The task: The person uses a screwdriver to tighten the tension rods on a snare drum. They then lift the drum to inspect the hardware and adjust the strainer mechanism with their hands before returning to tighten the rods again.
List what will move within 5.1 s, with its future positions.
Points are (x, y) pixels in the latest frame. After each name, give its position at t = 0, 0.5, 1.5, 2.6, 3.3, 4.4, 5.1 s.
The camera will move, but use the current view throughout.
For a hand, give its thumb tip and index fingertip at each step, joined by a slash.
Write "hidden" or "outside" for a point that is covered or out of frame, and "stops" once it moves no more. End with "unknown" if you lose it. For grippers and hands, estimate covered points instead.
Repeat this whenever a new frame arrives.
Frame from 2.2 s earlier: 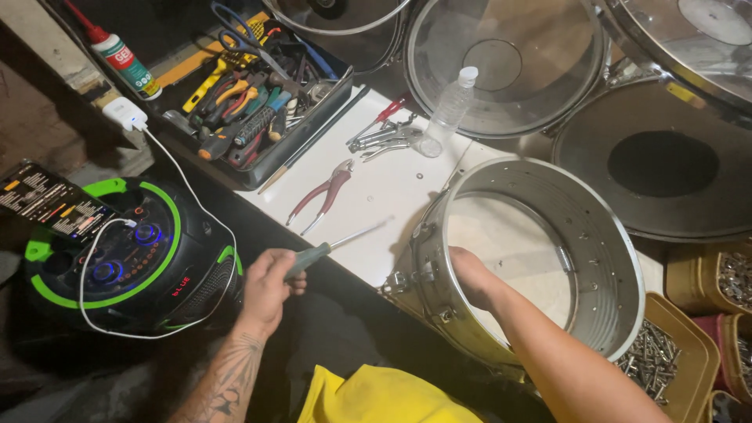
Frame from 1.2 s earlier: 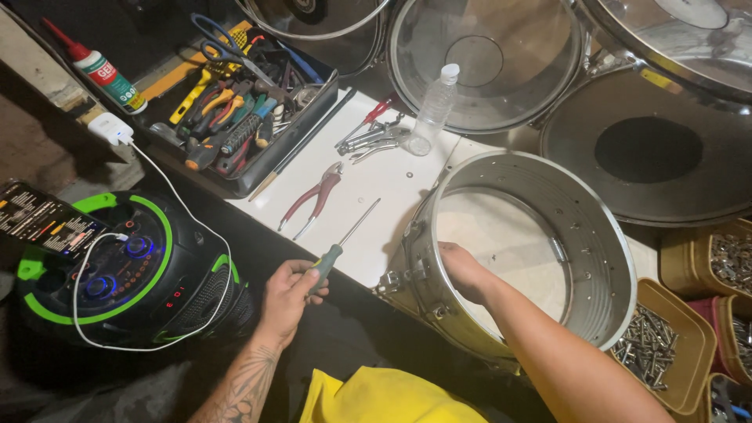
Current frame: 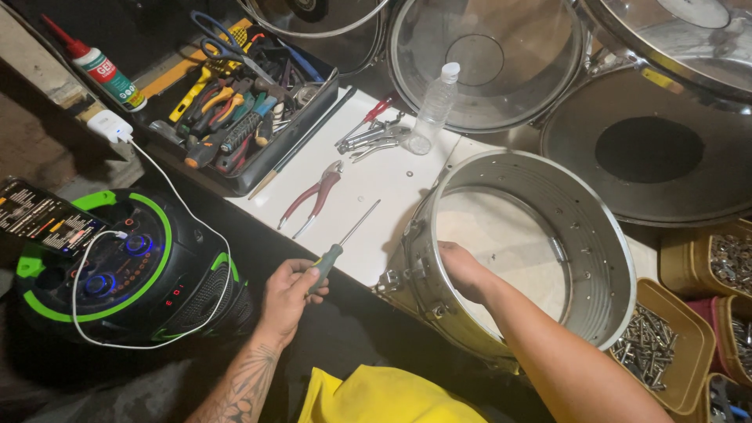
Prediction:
green-handled screwdriver: (338, 246) (338, 247) (356, 232) (361, 243) stops
open metal snare drum with strainer: (517, 256) (517, 256) (514, 257) (518, 254) (567, 255) (604, 256) (604, 258)
left hand: (316, 269)/(313, 267) (317, 270)/(314, 268) (356, 273)/(339, 253) (430, 234)/(418, 199) (507, 219)/(488, 183) (561, 204)/(591, 156) (581, 209)/(603, 144)
right hand: (418, 243)/(415, 260) (417, 245)/(413, 259) (440, 227)/(438, 243) (517, 221)/(509, 209) (557, 207)/(569, 156) (591, 188)/(604, 160) (649, 182)/(652, 136)

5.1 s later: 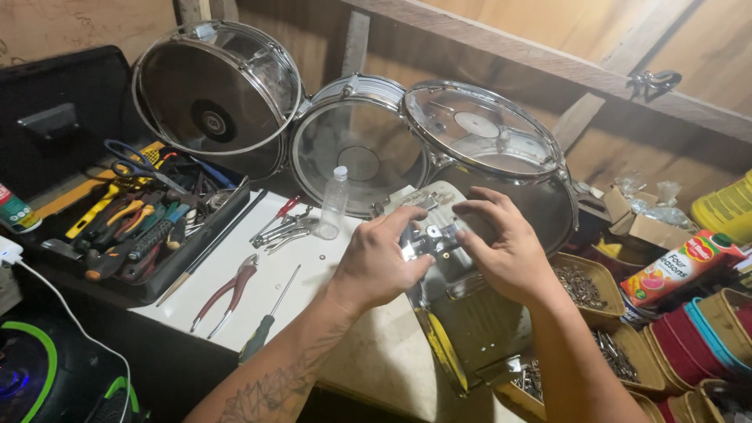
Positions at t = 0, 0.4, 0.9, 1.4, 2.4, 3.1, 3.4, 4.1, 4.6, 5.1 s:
left hand: (427, 254)/(427, 210) (420, 252)/(428, 221) (412, 256)/(420, 219) (411, 255)/(416, 221) (409, 251)/(410, 221) (404, 249)/(420, 225) (403, 246)/(421, 223) (402, 254)/(423, 226) (401, 253)/(417, 207) (402, 253)/(416, 208)
right hand: (462, 230)/(456, 202) (464, 230)/(455, 206) (459, 240)/(457, 203) (450, 246)/(447, 215) (467, 244)/(461, 215) (472, 242)/(465, 214) stops

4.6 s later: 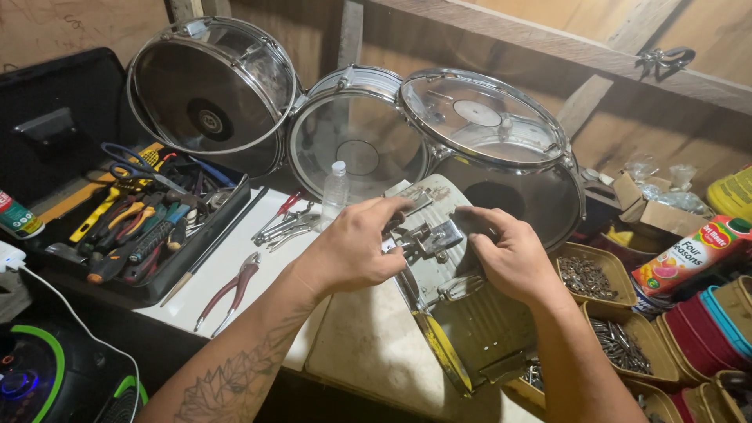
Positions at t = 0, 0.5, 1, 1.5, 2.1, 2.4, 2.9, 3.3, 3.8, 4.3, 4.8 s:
open metal snare drum with strainer: (463, 288) (463, 287) (465, 285) (469, 283) (476, 280) (476, 278) (482, 278) (472, 278) stops
left hand: (397, 250)/(413, 202) (398, 250)/(411, 203) (394, 253)/(407, 206) (402, 251)/(401, 208) (421, 251)/(404, 237) (425, 247)/(405, 248) (442, 251)/(416, 249) (460, 264)/(440, 221) (457, 263)/(438, 227) (460, 260)/(441, 228) (453, 255)/(435, 225)
right hand: (473, 240)/(457, 210) (474, 237)/(459, 208) (476, 240)/(460, 210) (483, 235)/(468, 207) (490, 232)/(468, 207) (482, 239)/(459, 217) (463, 242)/(454, 210) (466, 220)/(464, 213) (462, 223)/(475, 223) (468, 226)/(478, 219) (472, 232)/(483, 206)

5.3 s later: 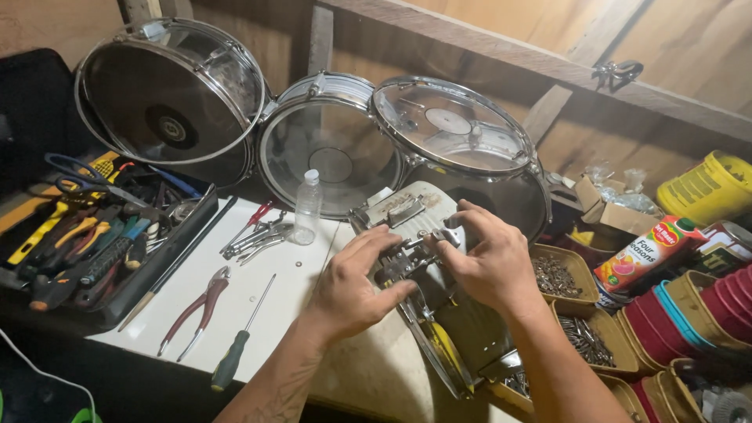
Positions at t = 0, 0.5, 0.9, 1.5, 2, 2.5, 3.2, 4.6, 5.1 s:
green-handled screwdriver: (244, 330) (244, 330) (244, 330) (244, 330) (244, 330) (244, 330) (244, 330) (213, 343) (245, 396)
open metal snare drum with strainer: (444, 289) (441, 291) (438, 294) (438, 293) (442, 292) (445, 289) (398, 312) (391, 302) (394, 302)
left hand: (412, 285)/(399, 241) (415, 289)/(407, 260) (417, 290)/(402, 258) (420, 301)/(404, 263) (419, 296)/(403, 261) (424, 295)/(408, 260) (326, 345)/(302, 316) (198, 378)/(195, 355) outside/(225, 407)
right hand: (439, 247)/(448, 225) (457, 246)/(446, 232) (412, 277)/(422, 236) (448, 245)/(435, 235) (439, 249)/(443, 233) (442, 257)/(446, 241) (394, 282)/(394, 253) (338, 309)/(334, 306) (339, 339)/(337, 351)

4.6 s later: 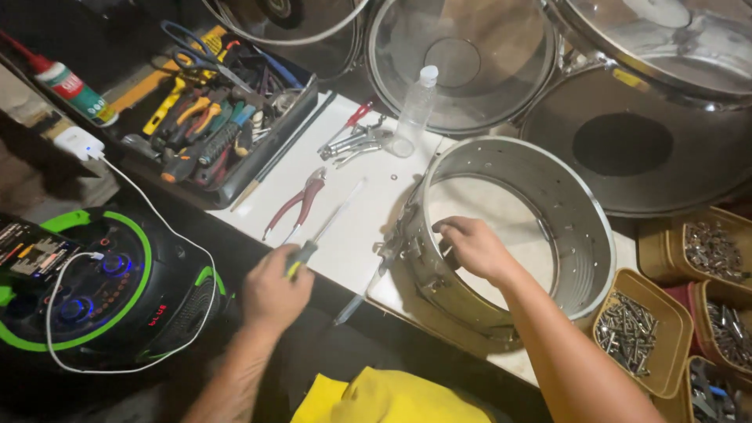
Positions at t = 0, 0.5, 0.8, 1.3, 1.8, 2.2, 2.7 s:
green-handled screwdriver: (314, 241) (341, 298) (342, 296) (341, 291) (340, 291) (339, 288) (336, 286)
left hand: (300, 270)/(297, 249) (313, 318)/(323, 303) (315, 317)/(324, 301) (314, 309)/(323, 291) (305, 311)/(301, 293) (300, 292)/(301, 291) (291, 283)/(297, 289)
right hand: (441, 236)/(435, 231) (435, 265)/(431, 276) (436, 265)/(437, 275) (435, 249)/(428, 257) (438, 255)/(443, 268) (437, 254)/(431, 260) (434, 261)/(426, 264)

